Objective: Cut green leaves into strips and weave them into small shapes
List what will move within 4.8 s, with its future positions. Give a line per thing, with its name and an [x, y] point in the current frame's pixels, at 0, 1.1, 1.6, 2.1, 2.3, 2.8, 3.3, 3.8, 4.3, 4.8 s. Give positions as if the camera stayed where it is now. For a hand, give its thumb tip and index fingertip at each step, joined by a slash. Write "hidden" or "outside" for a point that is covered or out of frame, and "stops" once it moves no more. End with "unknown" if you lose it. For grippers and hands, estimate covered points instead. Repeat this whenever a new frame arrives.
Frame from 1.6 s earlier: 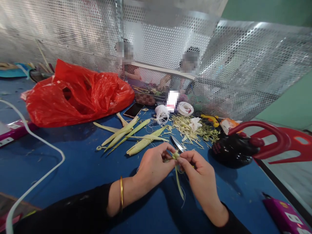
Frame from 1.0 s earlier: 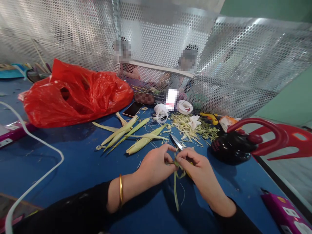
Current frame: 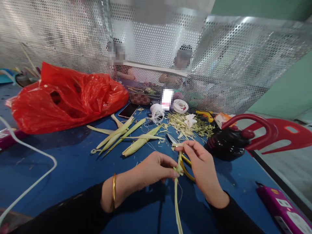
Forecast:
woven green leaf strip piece: [178, 170] [174, 167] [172, 161] [174, 159] [173, 160] [166, 151] [168, 153] [168, 152] [169, 152] [165, 148]
left hand: [181, 178]/[184, 175] [182, 169]/[176, 178] [177, 155]/[173, 166] [179, 159]/[173, 163] [178, 161]/[171, 163] [172, 151]/[167, 153] [174, 153]/[170, 155] [174, 153]/[169, 149] [173, 152]/[168, 149] [170, 149]/[166, 147]
right hand: [185, 144]/[183, 146] [173, 156]/[176, 163] [176, 154]/[173, 154] [177, 157]/[175, 163] [178, 154]/[177, 161] [175, 161]/[165, 158] [170, 169]/[162, 169] [167, 179]/[159, 179] [165, 186]/[156, 186] [173, 156]/[171, 158]

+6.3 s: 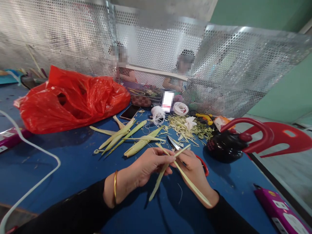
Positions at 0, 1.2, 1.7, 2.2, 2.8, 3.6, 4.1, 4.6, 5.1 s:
woven green leaf strip piece: [173, 158] [174, 163] [169, 150] [170, 152] [166, 148] [167, 151] [166, 151] [167, 153] [174, 162]
left hand: [176, 158]/[176, 158] [179, 162]/[177, 166] [174, 149]/[171, 145] [175, 155]/[174, 153] [170, 146]/[167, 144] [173, 150]/[170, 151] [168, 144]/[170, 149] [171, 150]/[169, 152] [178, 162]/[175, 163]
right hand: [174, 157]/[173, 165] [178, 151]/[175, 156] [178, 159]/[177, 159] [171, 165]/[173, 176] [177, 157]/[175, 165] [179, 156]/[179, 166] [178, 156]/[179, 166] [176, 159]/[176, 167] [176, 154]/[174, 158]

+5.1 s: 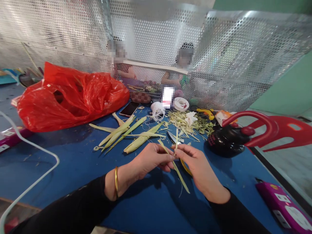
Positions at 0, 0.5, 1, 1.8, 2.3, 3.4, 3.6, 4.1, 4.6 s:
woven green leaf strip piece: [174, 158] [174, 162] [174, 160] [170, 155] [171, 157] [171, 158] [172, 160] [171, 162] [169, 153]
left hand: [178, 157]/[175, 159] [177, 166]/[178, 167] [176, 156]/[174, 164] [175, 153]/[167, 156] [177, 156]/[169, 159] [175, 160]/[175, 164] [176, 163]/[174, 168] [175, 167]/[174, 169] [173, 150]/[171, 155]
right hand: [175, 150]/[174, 153] [176, 150]/[180, 158] [176, 146]/[177, 155] [174, 153]/[177, 162] [176, 152]/[179, 161] [171, 153]/[171, 155] [172, 155]/[174, 158] [172, 155]/[174, 159] [173, 151]/[172, 157]

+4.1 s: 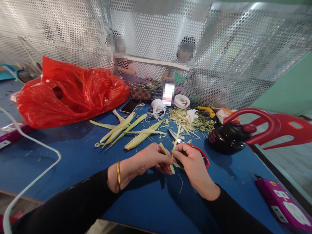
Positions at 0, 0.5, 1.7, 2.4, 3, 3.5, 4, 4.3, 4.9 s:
woven green leaf strip piece: [172, 158] [170, 149] [174, 151] [173, 149] [173, 149] [174, 147] [174, 146] [171, 147] [172, 151]
left hand: [175, 163]/[174, 165] [174, 147]/[171, 151] [170, 150]/[173, 157] [173, 146]/[171, 153] [173, 142]/[170, 151] [174, 146]/[173, 149] [171, 139]/[171, 145] [174, 146]/[174, 153] [176, 150]/[176, 154]
right hand: [173, 151]/[174, 155] [173, 148]/[172, 153] [173, 151]/[167, 141] [175, 148]/[171, 148] [174, 148]/[172, 146] [176, 150]/[175, 140] [177, 148]/[176, 151] [176, 150]/[173, 151] [178, 148]/[176, 145]

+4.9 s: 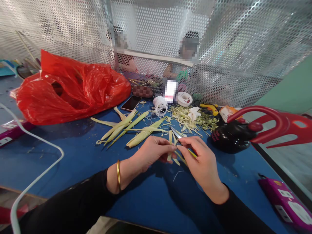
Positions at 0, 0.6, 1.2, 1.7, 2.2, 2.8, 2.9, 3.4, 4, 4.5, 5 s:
pale flat leaf strip: [120, 114] [120, 114] [120, 114] [120, 114] [120, 114] [120, 114] [120, 114] [120, 114] [120, 114] [116, 113] [117, 108]
bunch of pale green leaves: [118, 127] [118, 127] [118, 127] [118, 127] [118, 127] [118, 127] [118, 127] [118, 127] [115, 125] [116, 124] [111, 121]
left hand: [179, 148]/[178, 153] [173, 147]/[175, 151] [177, 143]/[174, 145] [177, 144]/[172, 146] [175, 144]/[173, 147] [169, 154]/[170, 157] [170, 152]/[169, 153] [108, 124]/[114, 123] [104, 118]/[107, 119] [119, 118]/[116, 116] [115, 113]/[117, 113]
right hand: [181, 146]/[179, 143] [178, 151]/[174, 152] [178, 146]/[178, 151] [180, 145]/[180, 154] [179, 146]/[176, 148] [184, 146]/[176, 144] [185, 146]/[177, 143] [180, 147]/[178, 139] [178, 148]/[176, 142] [178, 148]/[175, 141] [177, 148]/[174, 144]

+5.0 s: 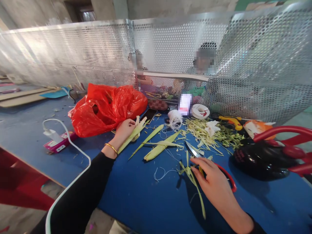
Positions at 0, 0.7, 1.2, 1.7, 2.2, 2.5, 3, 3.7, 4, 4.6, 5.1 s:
pale flat leaf strip: [137, 122] [144, 124] [188, 139] [188, 153] [183, 147] [179, 150] [176, 154] [184, 151] [190, 158] [188, 150] [182, 145]
left hand: [136, 126]/[137, 125] [154, 133]/[154, 137] [188, 145]/[180, 152] [183, 149]/[178, 153] [183, 144]/[180, 150] [184, 149]/[184, 156] [192, 165]/[193, 166] [177, 144]/[176, 145] [185, 154]/[190, 145] [180, 153]/[181, 160] [177, 149]/[175, 154]
right hand: [195, 166]/[191, 161] [193, 168]/[188, 165] [199, 164]/[204, 149] [204, 160]/[200, 162] [203, 158]/[201, 164] [197, 162]/[196, 167] [197, 163]/[196, 172] [207, 158]/[207, 168] [201, 161]/[200, 168] [217, 159]/[215, 159] [219, 173]/[211, 157]

